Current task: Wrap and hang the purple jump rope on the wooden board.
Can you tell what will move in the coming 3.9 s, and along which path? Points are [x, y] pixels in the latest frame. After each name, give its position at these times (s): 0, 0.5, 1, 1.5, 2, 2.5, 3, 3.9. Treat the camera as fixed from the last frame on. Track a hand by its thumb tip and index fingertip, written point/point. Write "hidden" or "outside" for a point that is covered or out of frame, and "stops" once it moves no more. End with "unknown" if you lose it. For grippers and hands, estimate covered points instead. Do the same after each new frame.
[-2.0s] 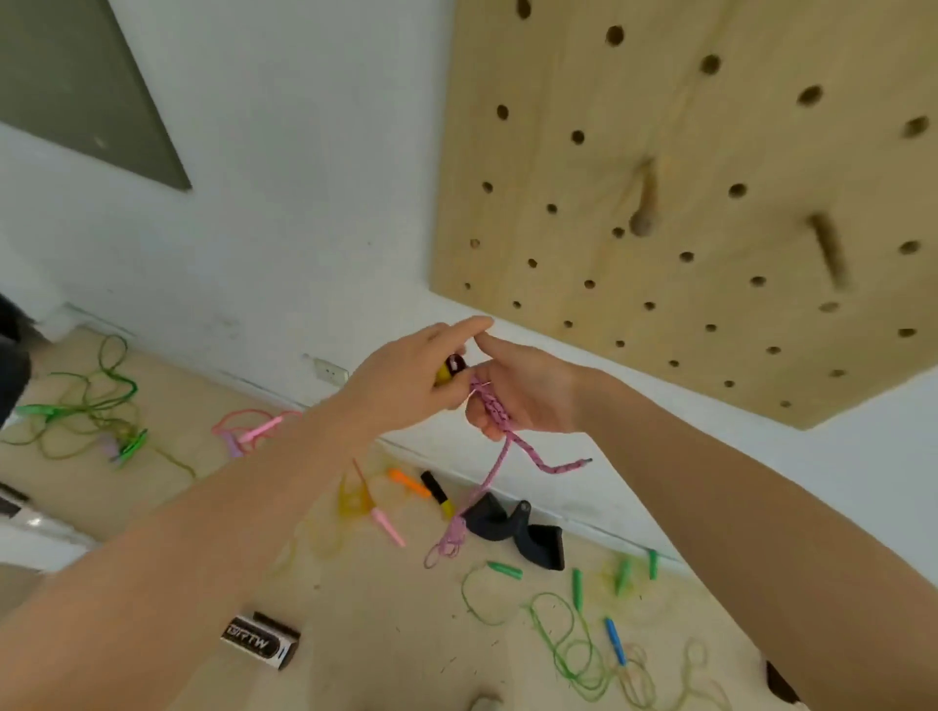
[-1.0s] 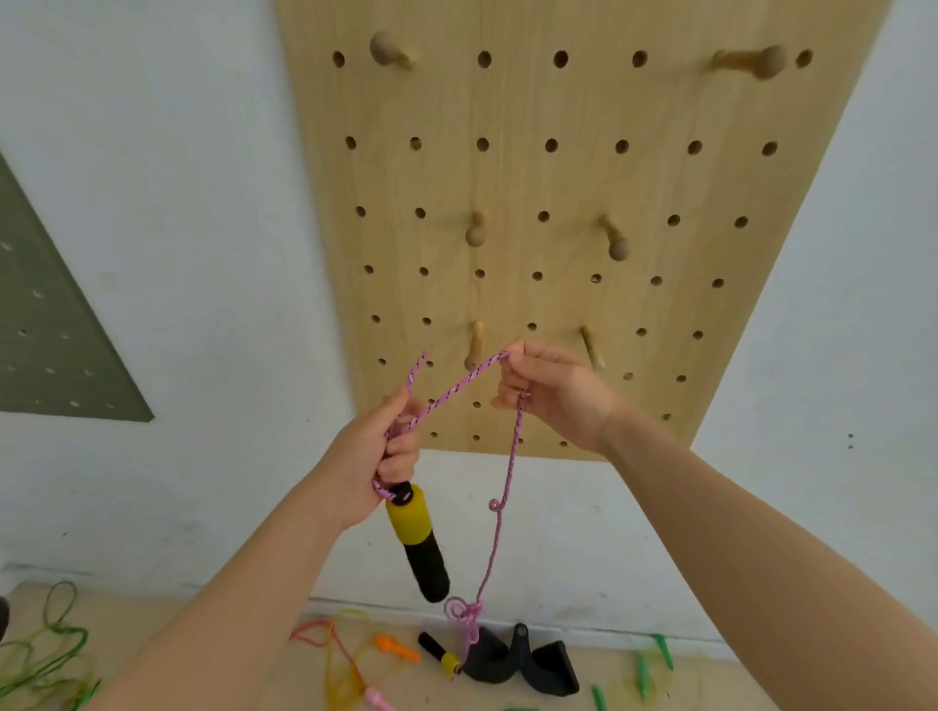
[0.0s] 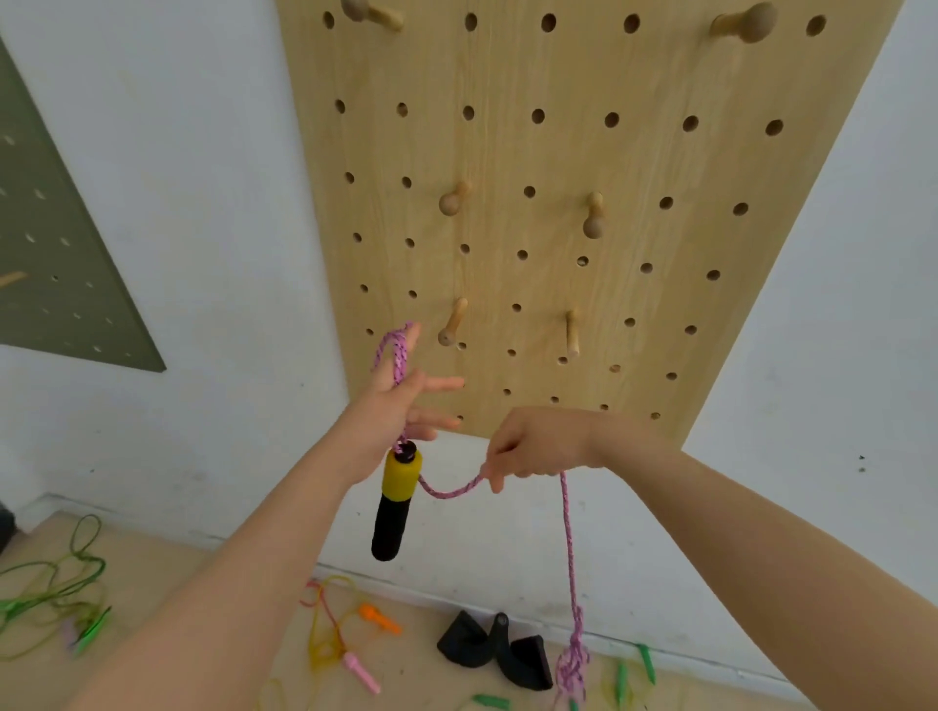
purple jump rope with yellow-black handles: [447, 493] [456, 364] [414, 438] [340, 389] [317, 409] [311, 400] [319, 417] [358, 358]
left hand: [423, 367]/[416, 322] [459, 386]/[417, 399] [452, 463]/[457, 471] [349, 370]/[377, 387] [310, 370]/[321, 409] [276, 388]/[284, 390] [271, 399]/[281, 405] [315, 278]/[290, 297]
right hand: [483, 468]/[499, 491] [521, 355]/[543, 364] [436, 291]/[428, 261] [378, 406]/[364, 407] [395, 401]/[427, 438] [523, 374]/[487, 357] [494, 504]/[516, 423] [488, 454]/[512, 437]

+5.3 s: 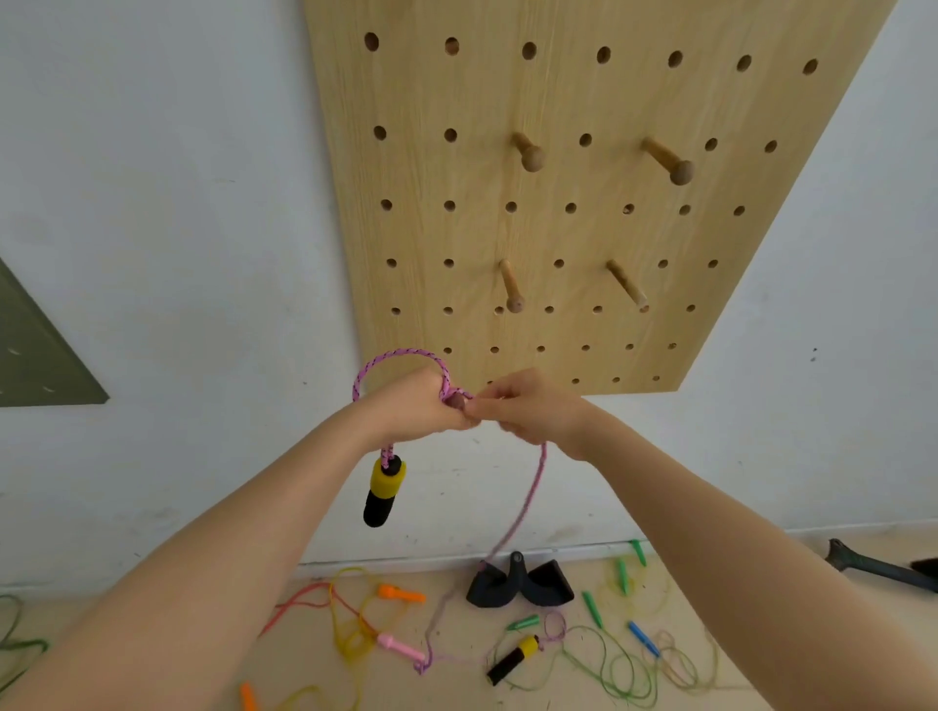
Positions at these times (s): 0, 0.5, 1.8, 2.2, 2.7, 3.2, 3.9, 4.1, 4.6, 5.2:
purple jump rope with yellow-black handles: [448, 393] [492, 396] [526, 351] [531, 427] [596, 396] [603, 417] [536, 434] [602, 418] [553, 414] [635, 431]
left hand: [475, 415]/[444, 419] [515, 370]/[452, 401] [524, 318]/[523, 276] [525, 347]/[528, 325] [622, 340]/[658, 381] [617, 382]/[624, 433] [518, 361]/[542, 365] [601, 385]/[634, 434] [551, 344]/[548, 327] [661, 384]/[706, 429]
right hand: [463, 405]/[478, 425] [488, 429]/[462, 379] [593, 387]/[589, 413] [578, 475]/[594, 475] [598, 389]/[608, 420] [605, 413]/[615, 411] [604, 492]/[617, 504] [639, 369]/[648, 389] [619, 506]/[581, 481] [680, 418]/[695, 408]

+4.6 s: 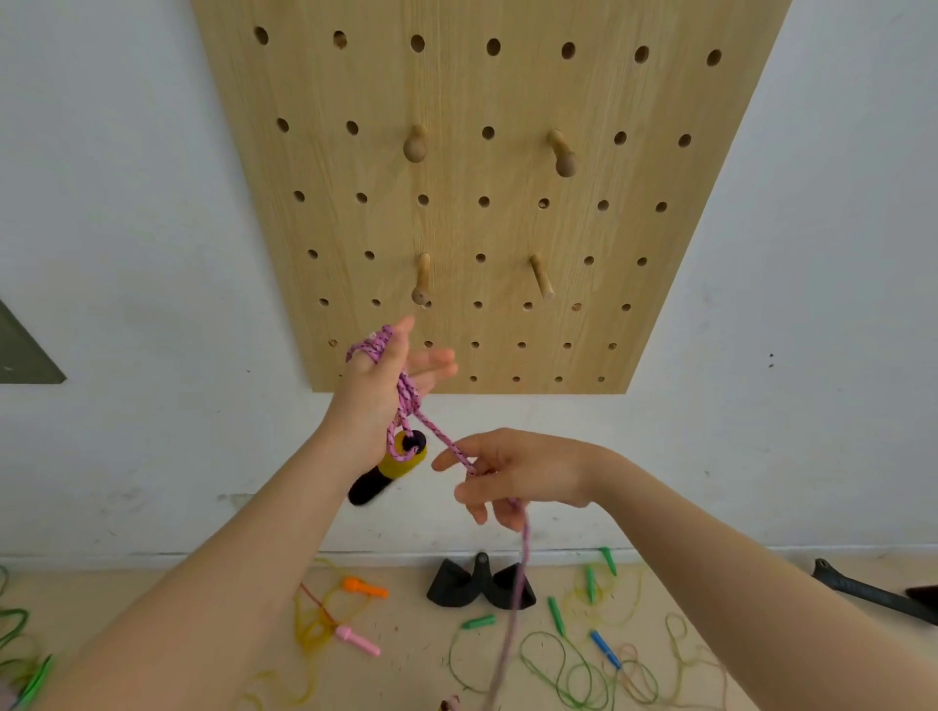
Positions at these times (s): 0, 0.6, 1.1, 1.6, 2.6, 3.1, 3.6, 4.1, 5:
purple jump rope with yellow-black handles: [406, 400] [460, 416] [418, 393] [424, 404] [457, 432] [417, 408] [456, 426] [414, 381] [425, 417]
left hand: [406, 330]/[418, 315] [474, 369]/[525, 417] [441, 368]/[434, 416] [453, 377]/[420, 426] [472, 374]/[499, 442] [401, 318]/[422, 340] [480, 370]/[479, 448] [406, 301]/[428, 343] [421, 323]/[432, 366]
right hand: [455, 493]/[434, 468] [519, 408]/[529, 397] [525, 403]/[546, 397] [547, 361]/[536, 386] [469, 397]/[473, 399] [478, 438]/[462, 461] [479, 402]/[488, 396] [466, 468]/[453, 493] [467, 482]/[458, 500]

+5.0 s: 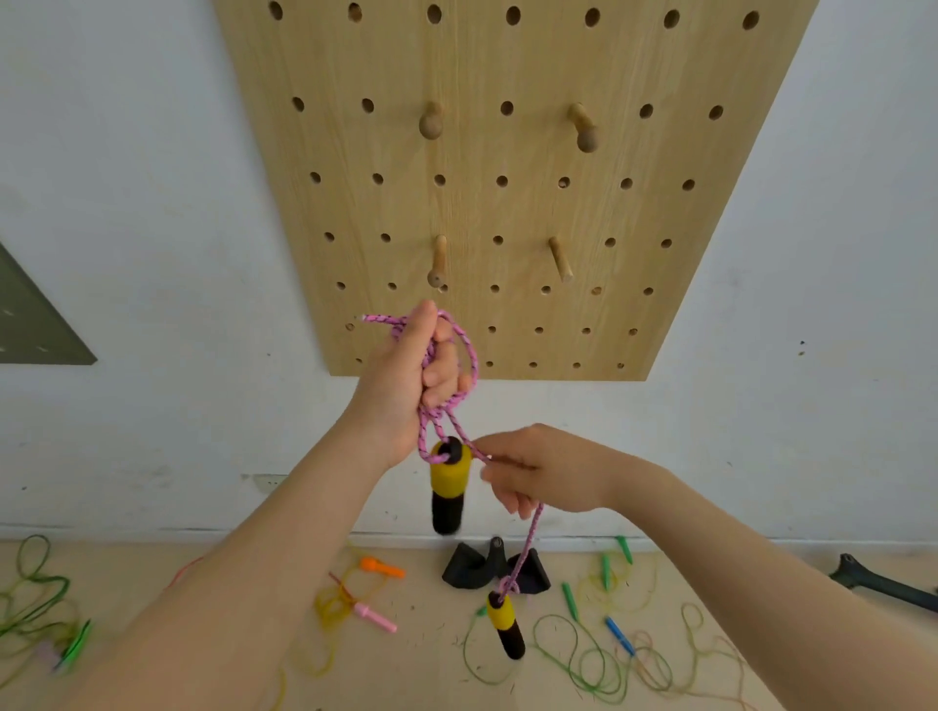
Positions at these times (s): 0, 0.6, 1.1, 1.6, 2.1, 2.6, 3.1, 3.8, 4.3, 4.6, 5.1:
purple jump rope with yellow-black handles: [440, 399] [500, 412] [444, 404] [500, 465] [491, 407] [516, 422] [516, 390] [513, 414] [484, 406] [478, 426] [486, 463]
left hand: [435, 303]/[447, 347] [489, 327]/[509, 419] [473, 357]/[466, 404] [514, 409]/[501, 449] [483, 353]/[501, 402] [533, 405]/[532, 371] [496, 383]/[504, 340] [520, 375]/[495, 369] [478, 381]/[475, 415] [474, 387]/[462, 420] [488, 434]/[480, 462]
right hand: [481, 464]/[472, 482] [515, 374]/[514, 398] [475, 447]/[470, 459] [486, 407]/[448, 402] [499, 420]/[481, 403] [505, 432]/[498, 421] [524, 405]/[522, 396] [504, 382]/[513, 406] [518, 432]/[513, 422] [534, 479]/[529, 476] [515, 315]/[507, 353]

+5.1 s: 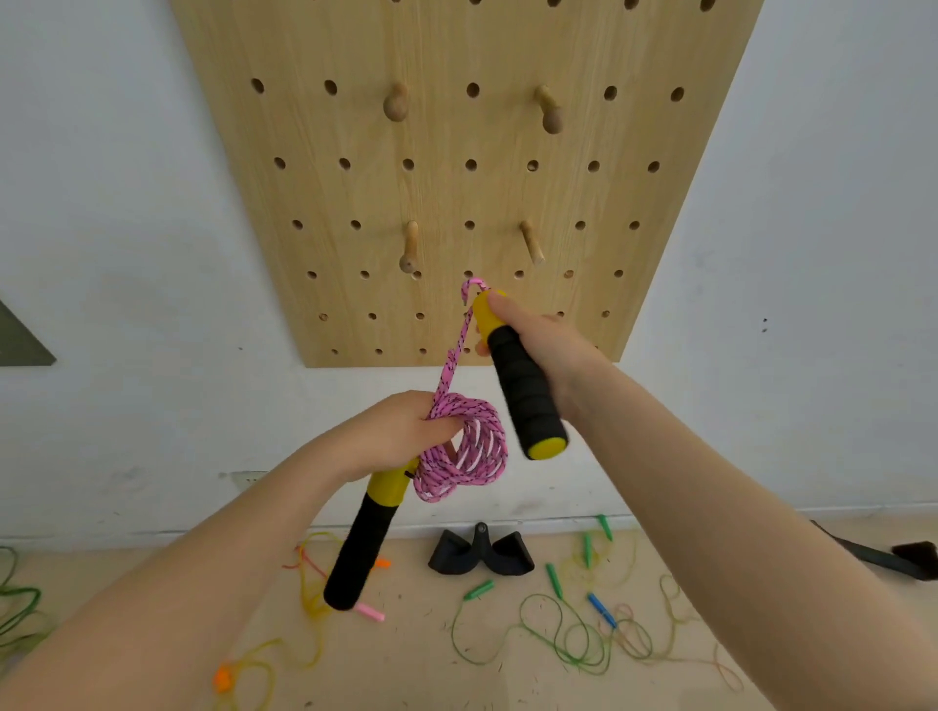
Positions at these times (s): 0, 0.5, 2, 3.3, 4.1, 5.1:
purple jump rope with yellow-black handles: [462, 443] [449, 463] [431, 396] [456, 392] [472, 304] [349, 42]
left hand: [463, 415]/[457, 443] [447, 432]/[462, 451] [425, 366]/[435, 347] [451, 342]/[453, 367] [472, 251]/[481, 272] [320, 0]/outside
right hand: [485, 295]/[479, 334] [480, 306]/[476, 318] [447, 400]/[438, 387] [550, 320]/[525, 337] [492, 309]/[487, 283] [379, 12]/outside

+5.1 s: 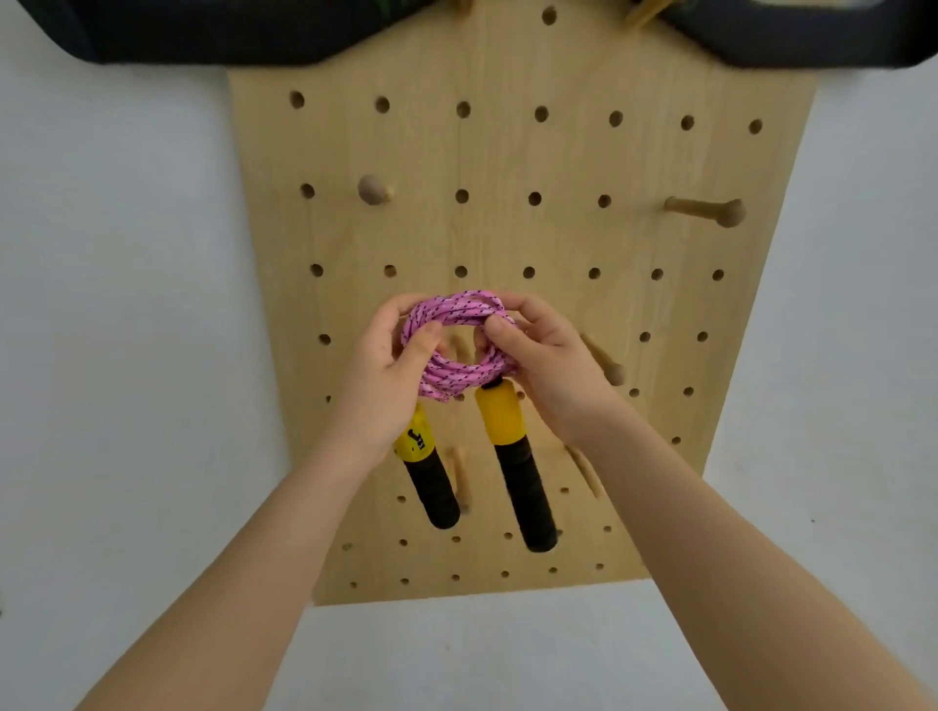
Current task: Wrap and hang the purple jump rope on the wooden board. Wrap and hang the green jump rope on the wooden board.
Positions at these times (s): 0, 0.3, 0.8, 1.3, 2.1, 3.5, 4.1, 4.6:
purple jump rope with yellow-black handles: [459, 349] [380, 209] [390, 195] [386, 216] [367, 225] hidden hidden hidden
left hand: [433, 316]/[444, 297] [350, 177]/[360, 159] [363, 173]/[366, 127] [368, 204]/[362, 159] [345, 245]/[324, 193] outside outside outside
right hand: [485, 322]/[469, 307] [402, 185]/[389, 164] [403, 169]/[403, 147] [405, 223]/[427, 181] [410, 255]/[440, 218] outside outside outside

